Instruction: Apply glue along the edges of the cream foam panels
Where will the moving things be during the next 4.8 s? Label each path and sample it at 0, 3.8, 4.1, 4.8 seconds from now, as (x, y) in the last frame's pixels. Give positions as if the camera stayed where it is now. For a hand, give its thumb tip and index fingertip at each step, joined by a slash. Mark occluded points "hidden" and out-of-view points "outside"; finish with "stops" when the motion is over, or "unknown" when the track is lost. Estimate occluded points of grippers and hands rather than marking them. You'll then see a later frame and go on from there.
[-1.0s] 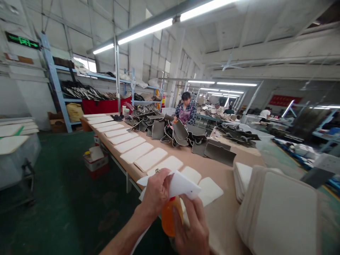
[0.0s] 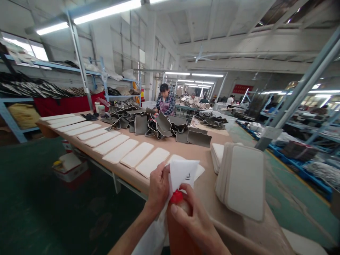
amber glue bottle with red nozzle: (180, 223) (181, 222) (177, 222) (189, 213)
white cloth with black marking: (173, 191) (171, 194) (169, 196) (158, 191)
left hand: (163, 162)/(164, 172) (174, 178)/(174, 178) (171, 172)/(170, 179) (157, 168)/(161, 175)
right hand: (174, 209)/(175, 191) (179, 208)/(170, 188) (173, 205)/(168, 190) (199, 203)/(185, 193)

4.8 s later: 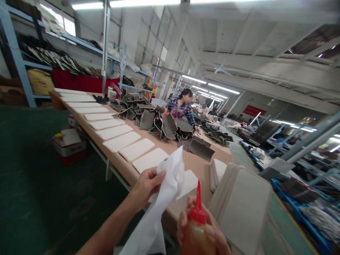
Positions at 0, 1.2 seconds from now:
amber glue bottle with red nozzle: (195, 235) (190, 243)
white cloth with black marking: (162, 198) (144, 206)
left hand: (167, 173)/(167, 180) (146, 185)/(144, 175)
right hand: (210, 228)/(192, 209) (198, 222)/(196, 202)

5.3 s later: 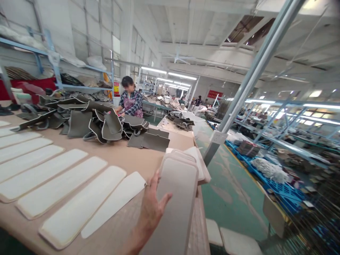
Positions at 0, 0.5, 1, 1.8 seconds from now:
cream foam panel with beige border: (174, 205) (176, 194) (191, 253) hidden
left hand: (167, 193)/(159, 172) (166, 175)/(162, 166) (203, 218)/(202, 211) unknown

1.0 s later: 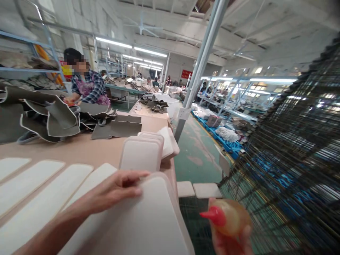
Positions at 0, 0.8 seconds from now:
amber glue bottle with red nozzle: (228, 217) outside
cream foam panel with beige border: (133, 227) outside
left hand: (144, 193)/(150, 185) outside
right hand: (247, 222)/(222, 204) outside

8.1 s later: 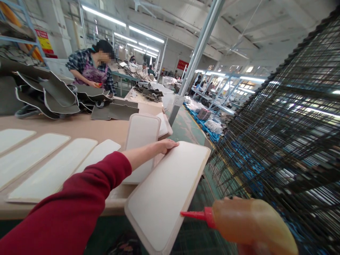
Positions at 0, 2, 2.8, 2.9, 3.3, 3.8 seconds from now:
amber glue bottle with red nozzle: hidden hidden hidden hidden (238, 235) outside
cream foam panel with beige border: (169, 190) (189, 169) (214, 181) (218, 181) (210, 186) (200, 203)
left hand: (180, 145)/(179, 147) (176, 134)/(177, 136) (175, 165)/(182, 166) (176, 172)/(184, 174) (231, 183)/(235, 177) (221, 196)/(232, 187)

